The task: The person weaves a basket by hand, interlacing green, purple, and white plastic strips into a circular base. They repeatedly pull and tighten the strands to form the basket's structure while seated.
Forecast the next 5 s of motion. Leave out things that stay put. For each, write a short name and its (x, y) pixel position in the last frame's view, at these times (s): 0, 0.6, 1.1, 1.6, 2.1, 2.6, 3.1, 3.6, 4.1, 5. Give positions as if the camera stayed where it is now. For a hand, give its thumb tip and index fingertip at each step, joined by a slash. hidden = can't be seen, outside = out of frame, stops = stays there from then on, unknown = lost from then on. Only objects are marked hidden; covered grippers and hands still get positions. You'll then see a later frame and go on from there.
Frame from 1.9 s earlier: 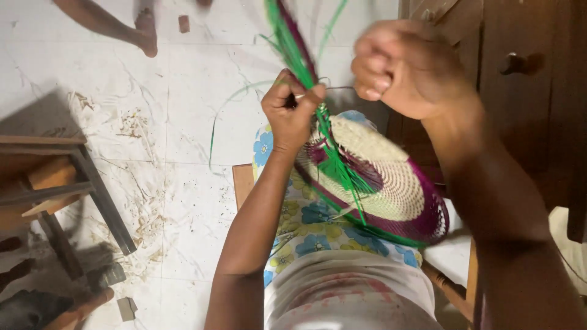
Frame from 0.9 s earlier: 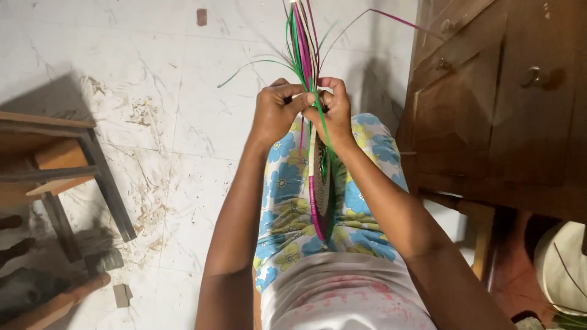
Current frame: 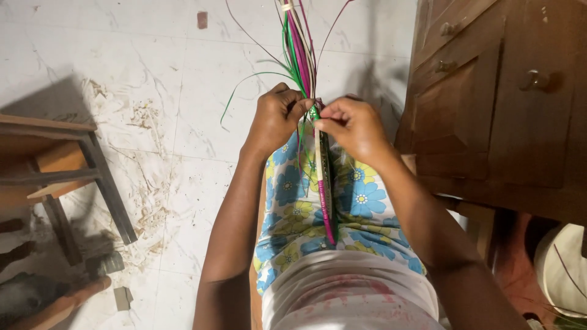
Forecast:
woven green, purple and white basket piece: (322, 154) (325, 155) (319, 155) (305, 144) (325, 153) stops
left hand: (313, 101)/(305, 109) (316, 104)/(308, 104) (307, 99)/(300, 110) (293, 82)/(290, 88) (316, 86)/(308, 103) (311, 92)/(310, 93) (301, 90)/(303, 102) (306, 97)/(307, 100) (313, 101)/(315, 102) (309, 94)/(311, 108)
right hand: (315, 128)/(320, 118) (312, 86)/(315, 93) (304, 118)/(301, 96) (289, 102)/(295, 92) (312, 112)/(320, 109) (323, 78)/(321, 63) (296, 62)/(298, 62) (289, 150)/(290, 142) (310, 100)/(310, 103) (314, 51)/(318, 57)

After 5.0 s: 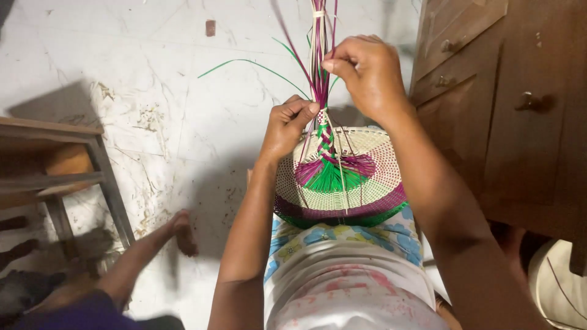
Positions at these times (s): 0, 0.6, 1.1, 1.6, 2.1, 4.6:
left hand: (316, 106)/(317, 119) (317, 106)/(313, 118) (328, 111)/(315, 120) (313, 102)/(311, 123) (326, 111)/(315, 123) (307, 114)/(306, 115)
right hand: (323, 67)/(327, 72) (331, 128)/(330, 112) (324, 80)/(332, 69) (336, 150)/(342, 152) (331, 135)/(335, 128) (487, 195)/(468, 203)

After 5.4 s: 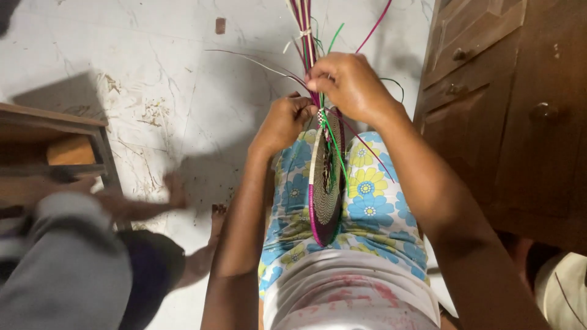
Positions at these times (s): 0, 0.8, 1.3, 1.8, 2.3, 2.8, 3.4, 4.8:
woven green, purple and white basket piece: (327, 163) (325, 166) (324, 167) (314, 146) (329, 157) (330, 161) (332, 161) (343, 162)
left hand: (316, 107)/(306, 121) (314, 113)/(307, 117) (309, 108)/(301, 118) (297, 87)/(295, 91) (329, 101)/(325, 100) (325, 102)/(323, 101) (332, 106)/(329, 104) (338, 107)/(339, 110)
right hand: (309, 80)/(309, 82) (320, 122)/(319, 122) (315, 120)/(318, 102) (292, 112)/(308, 105) (329, 101)/(347, 77) (307, 168)/(304, 168) (334, 123)/(334, 118) (351, 40)/(345, 33)

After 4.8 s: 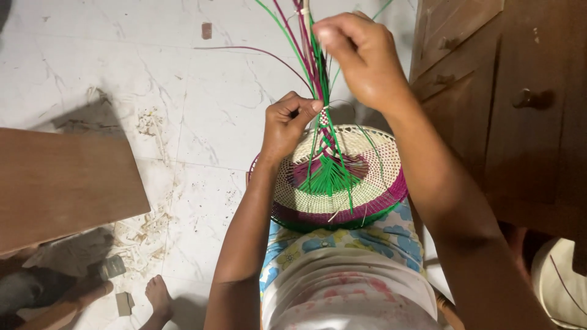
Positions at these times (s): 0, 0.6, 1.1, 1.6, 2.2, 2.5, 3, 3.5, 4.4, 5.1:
woven green, purple and white basket piece: (328, 159) (322, 159) (328, 163) (321, 163) (340, 172) (341, 175) (330, 167) (315, 168) (316, 166) (322, 166)
left hand: (319, 105)/(320, 108) (315, 105)/(307, 110) (328, 111)/(315, 114) (320, 104)/(304, 113) (349, 120)/(326, 125) (346, 116)/(324, 134) (308, 109)/(293, 124) (307, 111)/(300, 114) (306, 113)/(300, 121) (313, 122)/(305, 117)
right hand: (321, 37)/(315, 30) (326, 125)/(328, 122) (313, 68)/(316, 64) (328, 169)/(335, 171) (350, 99)/(354, 104) (380, 103)/(378, 88) (302, 132)/(306, 111) (306, 121)/(315, 109) (313, 162)/(313, 162) (312, 75)/(312, 82)

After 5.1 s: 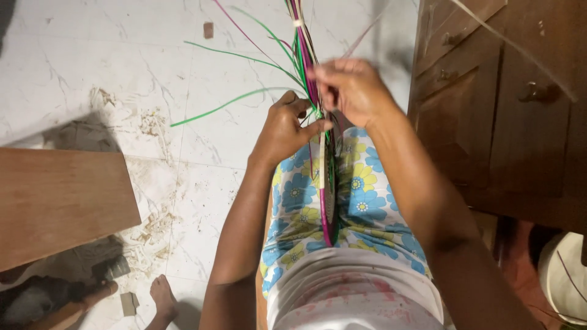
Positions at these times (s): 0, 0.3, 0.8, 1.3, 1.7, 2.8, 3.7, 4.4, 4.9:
woven green, purple and white basket piece: (327, 163) (324, 163) (323, 163) (319, 163) (312, 162) (327, 161) (352, 169) (320, 163) (336, 162)
left hand: (319, 119)/(311, 114) (312, 107)/(299, 123) (313, 110)/(297, 114) (307, 106)/(296, 114) (296, 101)/(282, 112) (322, 103)/(313, 105) (340, 106)/(331, 115) (306, 100)/(297, 107) (165, 115)/(172, 117)
right hand: (318, 71)/(318, 79) (323, 73)/(318, 65) (319, 115)/(319, 116) (331, 55)/(328, 60) (290, 130)/(288, 118) (323, 151)/(322, 149) (329, 134)/(339, 96) (289, 106)/(300, 83) (319, 102)/(336, 99)

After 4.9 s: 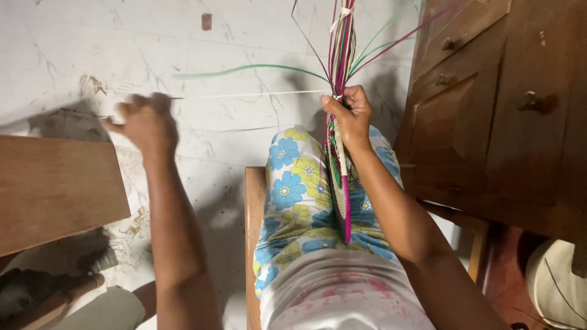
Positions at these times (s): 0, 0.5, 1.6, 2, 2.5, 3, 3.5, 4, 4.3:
woven green, purple and white basket piece: (338, 160) (334, 160) (330, 160) (329, 165) (330, 157) (323, 155) (319, 157) (323, 159) (317, 159)
left hand: (165, 106)/(172, 107) (320, 96)/(326, 88) (328, 98)/(317, 106) (326, 100)/(318, 104) (333, 107)/(316, 109) (316, 94)/(297, 114) (317, 98)/(301, 106) (321, 104)/(306, 104) (309, 100)/(298, 109)
right hand: (324, 98)/(341, 96) (318, 97)/(332, 94) (333, 83)/(334, 74) (320, 137)/(323, 126) (332, 71)/(328, 76) (326, 62)/(324, 54) (322, 104)/(323, 105) (327, 54)/(328, 61) (315, 111)/(313, 87)

